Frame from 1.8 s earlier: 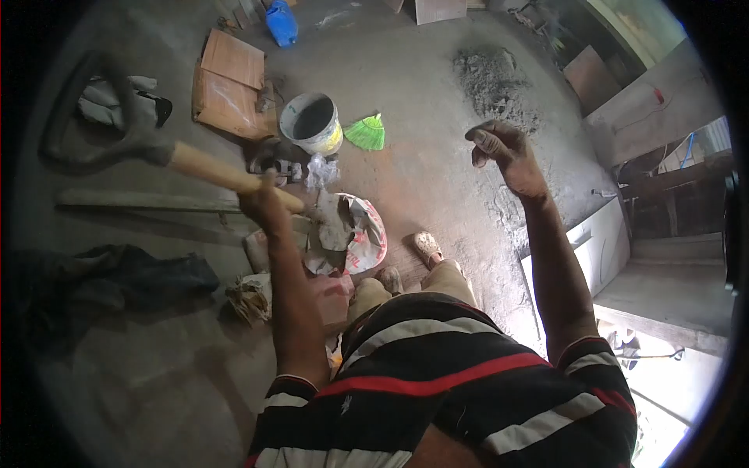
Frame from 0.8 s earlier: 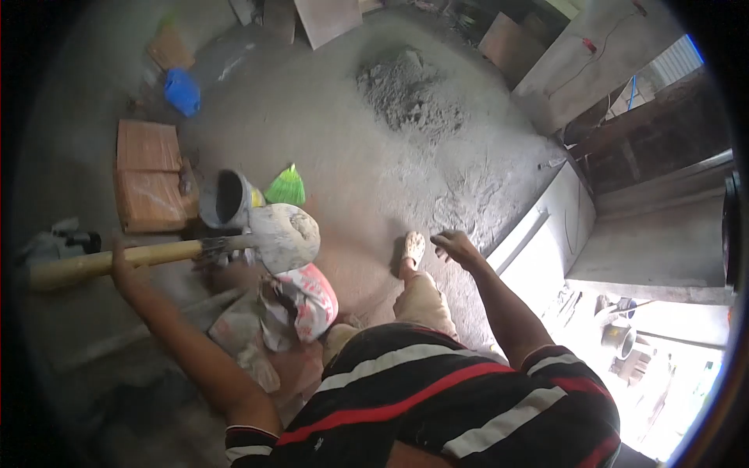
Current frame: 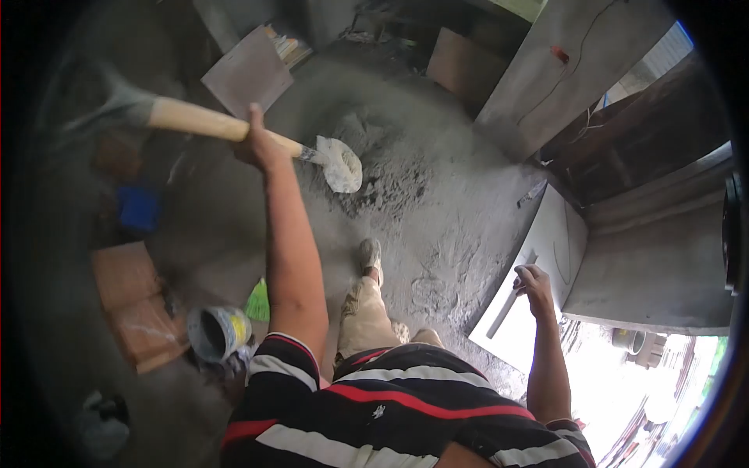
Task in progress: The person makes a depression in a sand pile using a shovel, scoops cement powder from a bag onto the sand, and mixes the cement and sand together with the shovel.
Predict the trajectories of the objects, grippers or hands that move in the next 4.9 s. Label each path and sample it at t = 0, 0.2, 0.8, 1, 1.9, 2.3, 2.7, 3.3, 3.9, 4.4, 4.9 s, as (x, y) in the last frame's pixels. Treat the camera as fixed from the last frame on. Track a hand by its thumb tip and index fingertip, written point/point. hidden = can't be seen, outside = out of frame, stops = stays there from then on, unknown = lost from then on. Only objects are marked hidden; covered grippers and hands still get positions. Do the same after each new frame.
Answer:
shovel with wooden shaft and black D-grip: (234, 130) (333, 86) (385, 72) (402, 75) (422, 78) (407, 15) (386, 39) (411, 35) (437, 37) (416, 57) (423, 60)
left hand: (256, 107)/(244, 122) (351, 86)/(339, 89) (395, 103)/(383, 100) (401, 102)/(391, 102) (423, 107)/(415, 103) (399, 36)/(397, 34) (371, 57)/(370, 57) (400, 60)/(397, 56) (432, 60)/(429, 57) (405, 78)/(402, 78) (411, 84)/(409, 82)
right hand: (522, 268)/(516, 271) (508, 169)/(507, 173) (413, 32)/(400, 11) (442, 37)/(435, 18) (458, 35)/(455, 21) outside outside outside outside (443, 2)/outside outside

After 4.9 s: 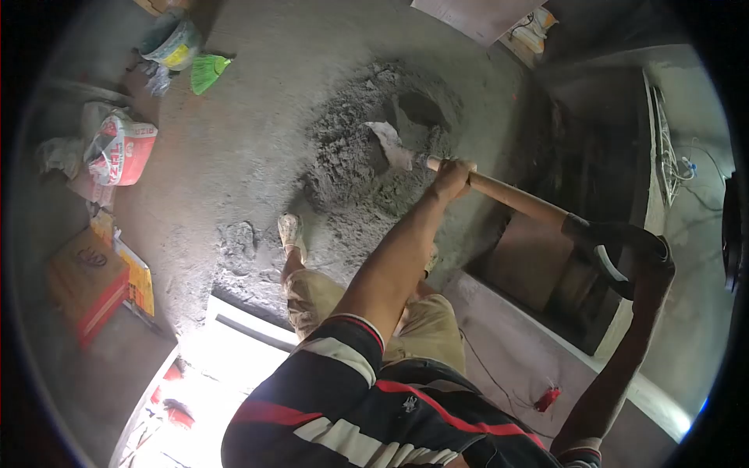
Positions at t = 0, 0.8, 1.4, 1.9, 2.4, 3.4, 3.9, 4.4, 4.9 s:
shovel with wooden shaft and black D-grip: (506, 195) (493, 229) (535, 279) (607, 265) (544, 185) (574, 249) (532, 254) (547, 256) (549, 168)
left hand: (466, 180)/(469, 175) (438, 205)/(439, 193) (467, 249)/(472, 239) (532, 220)/(536, 211) (505, 155)/(501, 152) (517, 226)/(521, 217) (480, 228)/(482, 222) (490, 232)/(495, 225) (518, 139)/(519, 138)
right hand: (639, 245)/(642, 241) (623, 298)/(635, 287) (629, 371)/(636, 363) (681, 377)/(696, 373) (609, 283)/(619, 271) (671, 348)/(684, 339) (629, 344)/(646, 336) (657, 326)/(669, 322) (614, 267)/(627, 268)

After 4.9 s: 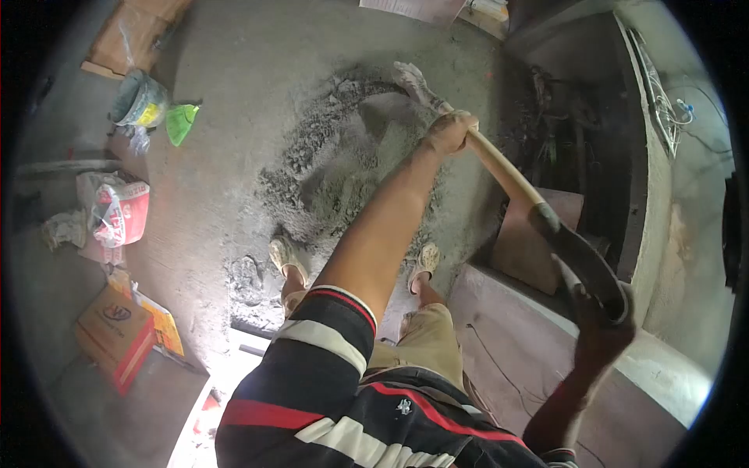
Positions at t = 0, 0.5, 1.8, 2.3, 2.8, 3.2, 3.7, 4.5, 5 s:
shovel with wooden shaft and black D-grip: (497, 166) (473, 184) (428, 248) (415, 276) (391, 307) (447, 323) (480, 305) (501, 282) (501, 237)
left hand: (471, 132)/(471, 130) (445, 158)/(453, 158) (398, 218)/(401, 208) (379, 240)/(381, 220) (377, 278)/(378, 263) (417, 292)/(418, 284) (452, 272)/(455, 262) (457, 255)/(461, 243) (472, 192)/(475, 190)
right hand: (579, 289)/(600, 287) (562, 278)/(570, 275) (532, 356)/(554, 348) (527, 408)/(551, 382) (518, 396)/(511, 384) (558, 394)/(563, 391) (577, 403)/(585, 401) (627, 360)/(631, 359) (600, 348)/(599, 343)

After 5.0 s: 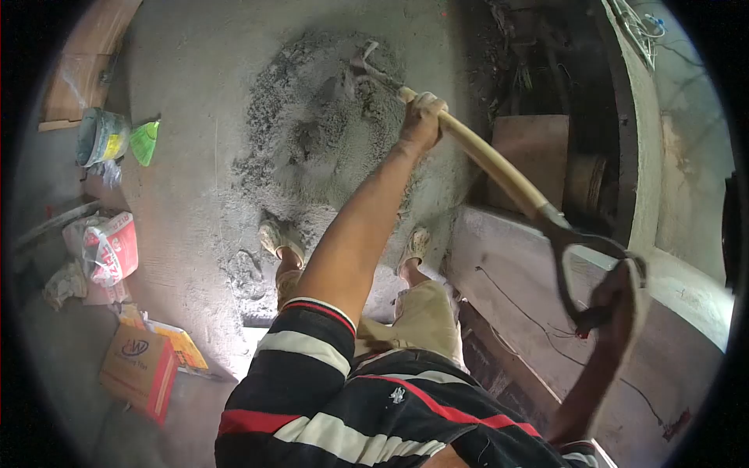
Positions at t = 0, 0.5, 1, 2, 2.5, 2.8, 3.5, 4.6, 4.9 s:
shovel with wooden shaft and black D-grip: (482, 153) (464, 229) (527, 297) (560, 277) (455, 277) (312, 384) hidden hidden hidden
left hand: (441, 117)/(444, 114) (441, 197)/(444, 195) (460, 253)/(470, 249) unknown
right hand: (628, 261)/(625, 256) (588, 323)/(576, 328) (648, 361)/(651, 341) (642, 316)/(652, 308) (665, 303)/(659, 272) unknown

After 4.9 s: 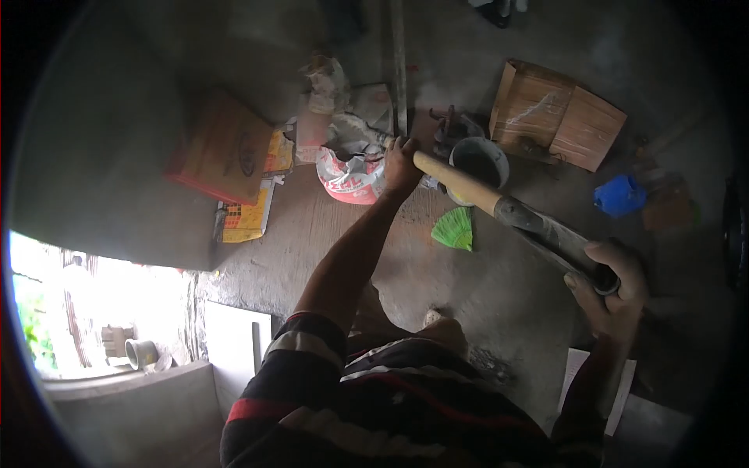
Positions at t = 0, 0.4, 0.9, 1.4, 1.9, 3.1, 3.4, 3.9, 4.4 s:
shovel with wooden shaft and black D-grip: (466, 187) (366, 130) (342, 110) (314, 118) (288, 195) (309, 219) (302, 221) (290, 237) (280, 267)
left hand: (423, 157)/(419, 146) (365, 143)/(370, 137) (335, 153)/(356, 147) (329, 150)/(340, 145) (328, 180)/(326, 191) (341, 195)/(338, 194) (338, 195)/(337, 193) (327, 202)/(327, 200) (321, 222)/(318, 222)
right hand: (575, 286)/(592, 253) (457, 74)/(479, 46) (393, 21)/outside (279, 65)/(289, 72) (212, 215)/(227, 235) (257, 304)/(256, 310) (251, 309)/(251, 315) (240, 341)/(239, 343) (236, 369)/(233, 368)

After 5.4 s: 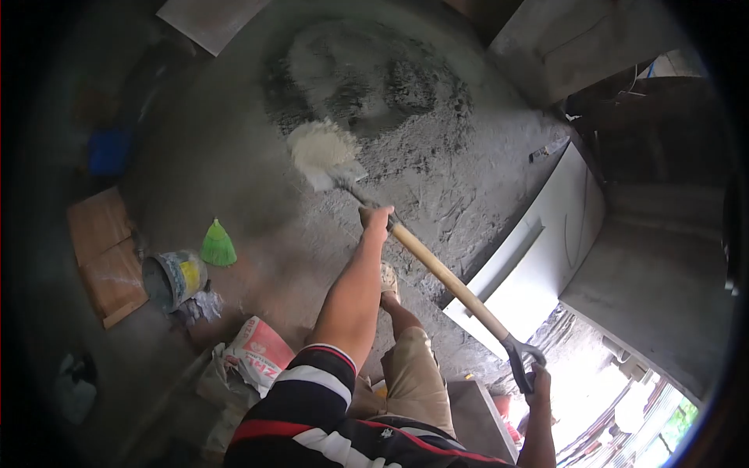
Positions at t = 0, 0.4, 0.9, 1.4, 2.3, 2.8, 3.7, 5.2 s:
shovel with wooden shaft and black D-grip: (435, 267) (419, 237) (361, 256) (216, 418) (179, 423) (175, 405) (218, 387) (266, 382)
left hand: (389, 208)/(376, 207) (391, 165)/(373, 156) (286, 214)/(287, 222) (203, 391)/(209, 394) (208, 382)/(210, 382) (208, 376)/(210, 377) (238, 370)/(241, 372) (249, 367)/(257, 364)
right hand: (536, 364)/(533, 364) (482, 381)/(475, 389) (597, 323)/(592, 321) outside (120, 464)/(112, 457) (95, 419)/(92, 413) (152, 389)/(154, 387) (302, 386)/(312, 386)

